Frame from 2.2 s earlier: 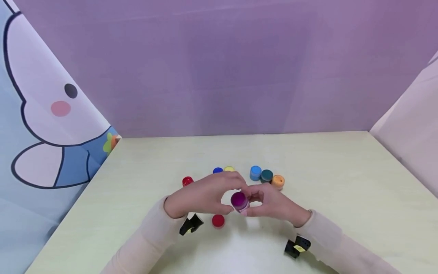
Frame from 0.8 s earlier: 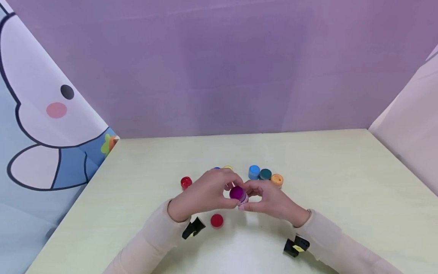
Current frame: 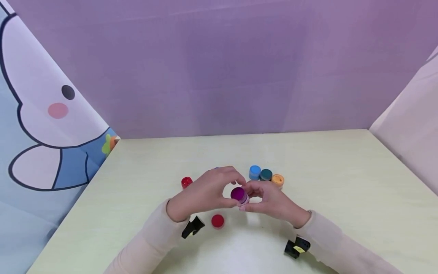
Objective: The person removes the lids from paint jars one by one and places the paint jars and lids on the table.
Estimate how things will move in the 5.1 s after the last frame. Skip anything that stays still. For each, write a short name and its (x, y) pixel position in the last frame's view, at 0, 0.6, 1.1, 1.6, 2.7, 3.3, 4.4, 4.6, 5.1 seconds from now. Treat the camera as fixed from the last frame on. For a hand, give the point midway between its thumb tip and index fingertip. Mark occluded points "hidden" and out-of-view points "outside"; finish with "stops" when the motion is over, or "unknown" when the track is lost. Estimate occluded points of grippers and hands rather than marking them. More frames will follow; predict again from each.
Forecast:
purple paint jar: (244, 199) (241, 205) (241, 204) (242, 202) (240, 212) (242, 205) (240, 207) (241, 206) (242, 200)
purple jar lid: (237, 194) (236, 199) (236, 199) (235, 197) (235, 206) (235, 200) (235, 201) (235, 200) (235, 195)
left hand: (242, 197) (239, 206) (239, 207) (242, 202) (237, 213) (238, 204) (237, 209) (238, 205) (242, 199)
right hand: (238, 202) (236, 207) (237, 206) (237, 204) (235, 212) (236, 208) (236, 207) (236, 207) (236, 203)

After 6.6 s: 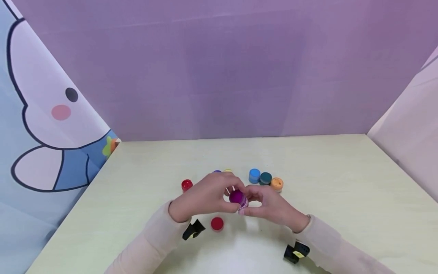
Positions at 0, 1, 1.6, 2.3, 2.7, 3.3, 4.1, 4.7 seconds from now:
purple paint jar: (243, 202) (240, 215) (240, 210) (243, 203) (240, 213) (242, 207) (242, 194) (244, 193)
purple jar lid: (236, 197) (235, 209) (234, 204) (236, 199) (235, 207) (236, 201) (220, 192) (199, 211)
left hand: (242, 201) (236, 216) (237, 213) (241, 202) (236, 213) (238, 205) (223, 195) (200, 213)
right hand: (237, 205) (235, 215) (236, 211) (236, 205) (236, 213) (237, 208) (239, 198) (240, 197)

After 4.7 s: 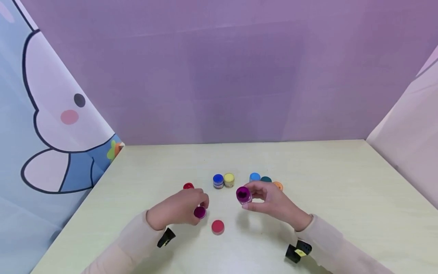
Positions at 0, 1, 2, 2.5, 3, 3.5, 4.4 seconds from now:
purple paint jar: (244, 196) (243, 198) (236, 211) (228, 203) (212, 188) (204, 182) (202, 182)
purple jar lid: (200, 212) (196, 225) stops
left hand: (201, 215) (204, 212) (236, 215) (230, 205) (212, 191) (204, 186) (207, 182)
right hand: (240, 200) (240, 202) (232, 212) (236, 209) (246, 208) (252, 209) (256, 209)

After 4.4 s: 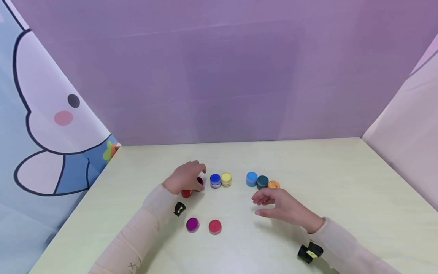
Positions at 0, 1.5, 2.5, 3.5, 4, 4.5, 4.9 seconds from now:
dark blue paint jar: (216, 183) (215, 182) (225, 202) (238, 203) (239, 201) (239, 199) (237, 205)
dark blue jar lid: (215, 178) (213, 179) (221, 197) (231, 200) (231, 199) (231, 194) (229, 201)
left hand: (204, 182) (215, 182) (227, 202) (236, 206) (238, 203) (239, 201) (233, 208)
right hand: (253, 208) (250, 205) (237, 203) (234, 206) (234, 204) (235, 201) (234, 205)

